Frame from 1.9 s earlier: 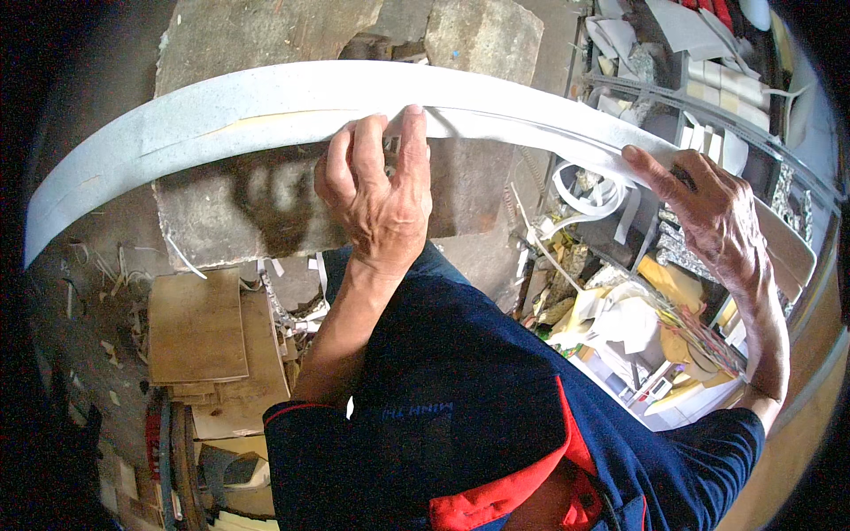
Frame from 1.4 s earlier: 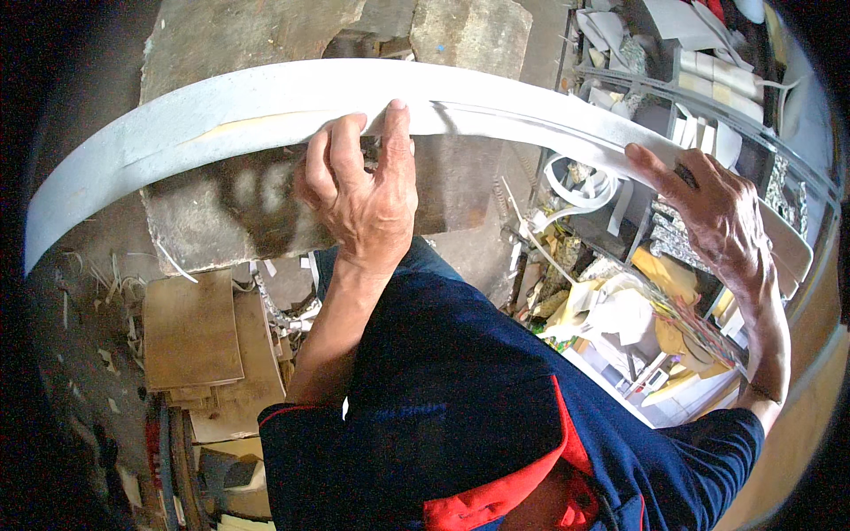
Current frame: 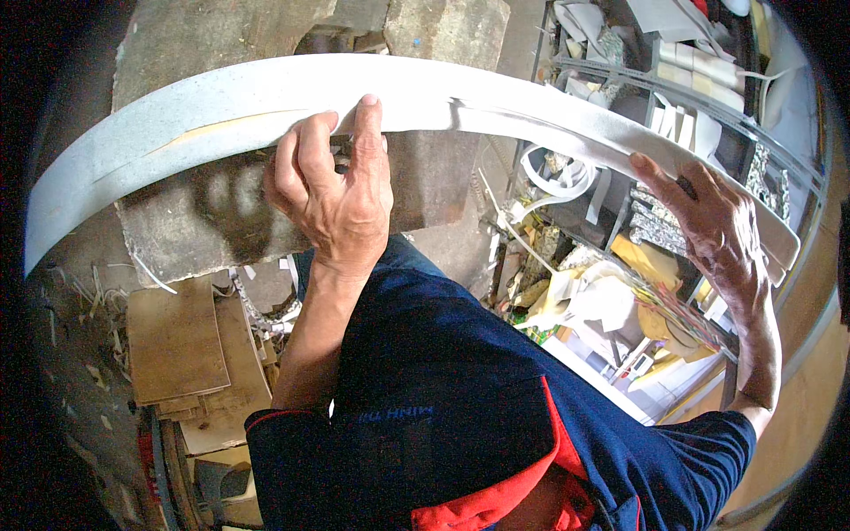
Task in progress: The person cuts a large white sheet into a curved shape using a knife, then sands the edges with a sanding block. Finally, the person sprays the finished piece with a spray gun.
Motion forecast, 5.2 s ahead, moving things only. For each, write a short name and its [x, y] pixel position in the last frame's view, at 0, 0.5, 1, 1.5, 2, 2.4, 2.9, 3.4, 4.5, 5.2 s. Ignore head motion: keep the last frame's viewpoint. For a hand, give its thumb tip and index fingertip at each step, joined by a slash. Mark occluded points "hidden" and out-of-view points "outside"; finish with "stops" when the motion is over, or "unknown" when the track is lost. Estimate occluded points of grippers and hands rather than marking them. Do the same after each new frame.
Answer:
long knife with dark handle: [661, 170] [673, 179] [681, 185] [683, 202] [687, 217] [700, 225] [728, 237] [713, 193] [717, 251] [709, 209]
left hand: [374, 147]/[377, 103] [369, 147]/[374, 102] [370, 143]/[376, 101] [367, 142]/[368, 101] [361, 139]/[363, 98] [359, 138]/[364, 98] [475, 137]/[493, 110] [487, 100]/[488, 96] [499, 169]/[519, 106] [537, 161]/[554, 128]
right hand: [683, 196]/[636, 156] [690, 202]/[643, 162] [695, 215]/[650, 172] [702, 232]/[663, 186] [707, 242]/[670, 196] [707, 244]/[675, 196] [730, 284]/[733, 236] [712, 247]/[720, 203] [703, 303]/[726, 266] [727, 245]/[700, 203]

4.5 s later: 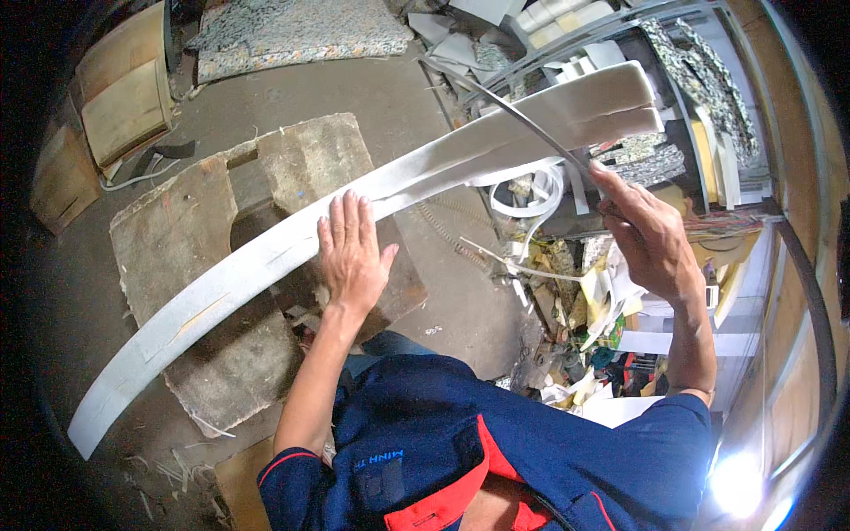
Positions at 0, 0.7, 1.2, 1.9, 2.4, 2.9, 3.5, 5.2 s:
long knife with dark handle: [578, 165] [509, 146] [503, 138] [509, 143] [522, 135] [546, 125] [563, 114] [615, 118]
left hand: [391, 247]/[362, 199] [408, 223]/[392, 195] [410, 216]/[396, 192] [407, 218]/[396, 197] [402, 215]/[394, 197] [401, 219]/[394, 196] [405, 217]/[398, 193] [406, 222]/[405, 192]
right hand: [615, 219]/[595, 168] [564, 153]/[487, 155] [554, 143]/[477, 147] [558, 144]/[485, 146] [555, 140]/[483, 145] [596, 138]/[520, 138] [619, 133]/[538, 129] [666, 121]/[591, 121]

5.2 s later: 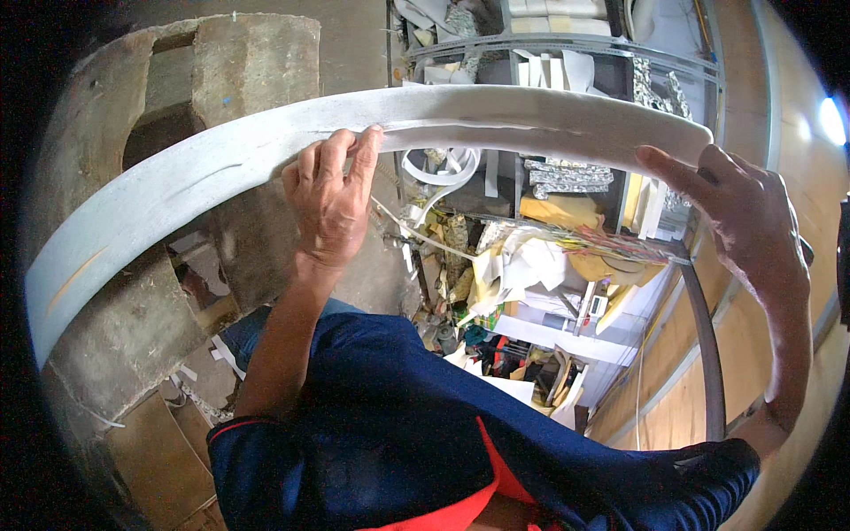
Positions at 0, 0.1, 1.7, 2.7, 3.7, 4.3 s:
long knife with dark handle: [667, 158] [668, 163] [744, 168] [716, 126] [668, 201] [628, 148]
left hand: [361, 165]/[379, 128] [363, 160]/[377, 125] [479, 137]/[485, 119] [86, 175]/[99, 175] [325, 186]/[280, 98] [628, 214]/[681, 113]
right hand: [704, 184]/[648, 149] [708, 189]/[652, 150] [742, 223]/[749, 173] [696, 176]/[719, 132] [655, 191]/[659, 184] [621, 132]/[614, 124]

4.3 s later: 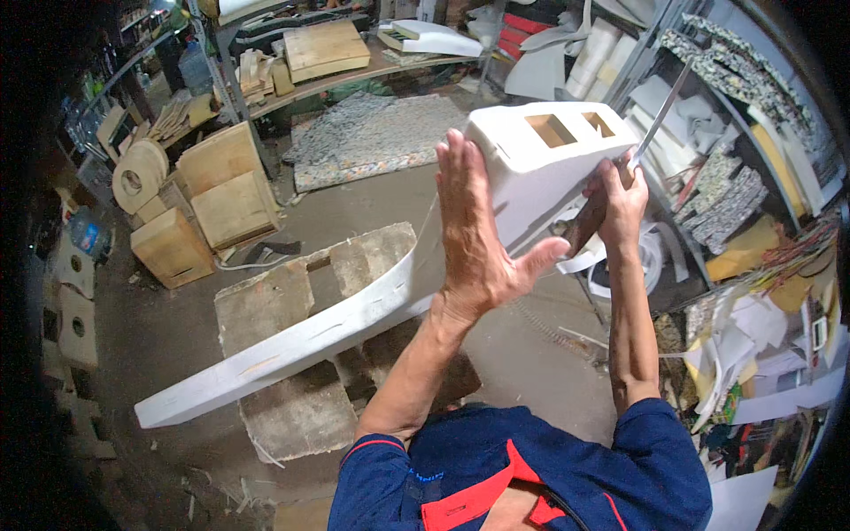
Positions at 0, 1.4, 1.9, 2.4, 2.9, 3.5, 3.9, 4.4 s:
white foam-covered L-shaped frame: [385, 303] [385, 303] [385, 303] [385, 303] [385, 303] [292, 351] [337, 327] [377, 315]
long knife with dark handle: [635, 159] [678, 186] [658, 213] [655, 236] [398, 312] [320, 324] [350, 330] [663, 214]
left hand: [568, 253]/[467, 137] [261, 364]/[226, 353] [230, 383]/[204, 367] [246, 386]/[228, 368] [254, 384]/[228, 362] [221, 387]/[195, 376] [166, 400]/[150, 390] [168, 399]/[152, 403]
right hand: [601, 157]/[609, 151] [646, 179]/[651, 182] [654, 197]/[652, 188] [649, 214]/[660, 202] [382, 303]/[386, 260] [309, 336]/[319, 314] [346, 353]/[350, 326] [661, 201]/[645, 215]

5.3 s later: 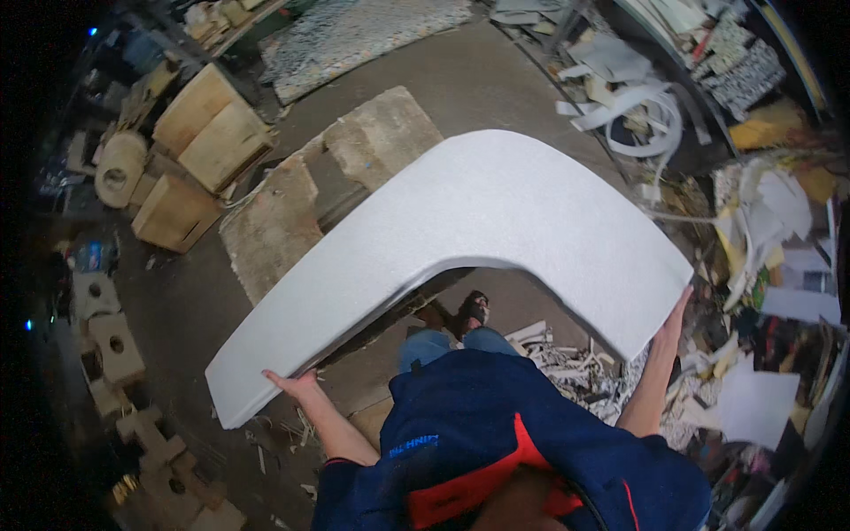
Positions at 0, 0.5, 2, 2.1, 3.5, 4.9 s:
white foam-covered L-shaped frame: [445, 212] [423, 214] [316, 153] [316, 153] hidden hidden
long knife with dark handle: hidden hidden [605, 264] [603, 276] [670, 278] hidden
metal spray gun with cup: [653, 231] [653, 231] [653, 231] [653, 231] [653, 231] [627, 235]
left hand: [260, 370]/[274, 358] [271, 363]/[277, 356] [239, 284]/[238, 304] [246, 297]/[245, 312] [588, 194]/[579, 185] [625, 255]/[603, 242]
right hand: [691, 286]/[671, 272] [671, 285]/[662, 278] [598, 237]/[591, 247] [600, 257]/[595, 265] [666, 279]/[668, 284] [627, 237]/[623, 240]

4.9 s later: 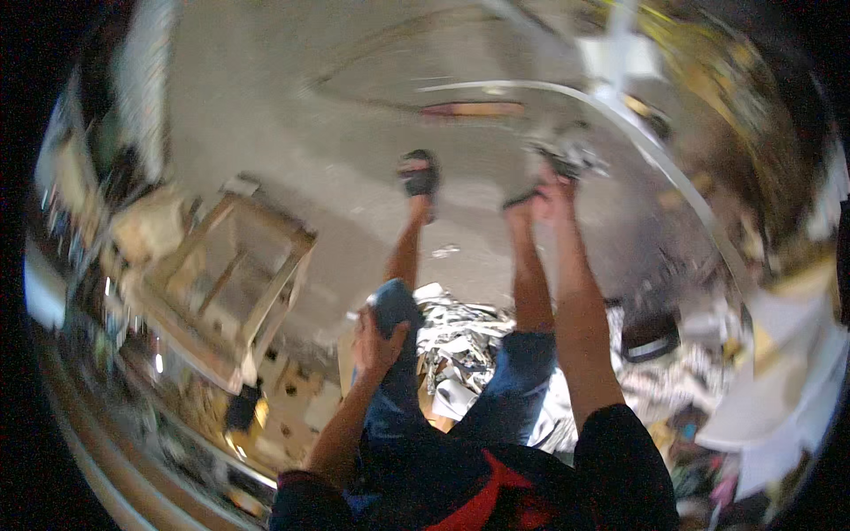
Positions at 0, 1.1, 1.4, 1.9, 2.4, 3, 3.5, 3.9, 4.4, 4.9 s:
metal spray gun with cup: [568, 153] [178, 229] [163, 265] [181, 313] [223, 335] [218, 327] [199, 309] [170, 277] [148, 247] [185, 286]
left hand: [406, 325]/[366, 303] [250, 326]/[264, 304] [205, 347]/[219, 321] [263, 315]/[279, 292] [369, 199]/[418, 233] [366, 205]/[412, 238] [370, 204]/[413, 234] [383, 200]/[416, 233] [388, 202]/[416, 234] [379, 204]/[411, 235]
right hand: [548, 174]/[554, 167] [184, 292]/[187, 255] [158, 327]/[147, 311] [157, 349]/[156, 352] [203, 384]/[206, 363] [200, 386]/[201, 361] [180, 368]/[182, 344] [150, 339]/[154, 317] [131, 312]/[134, 293] [162, 355]/[168, 329]

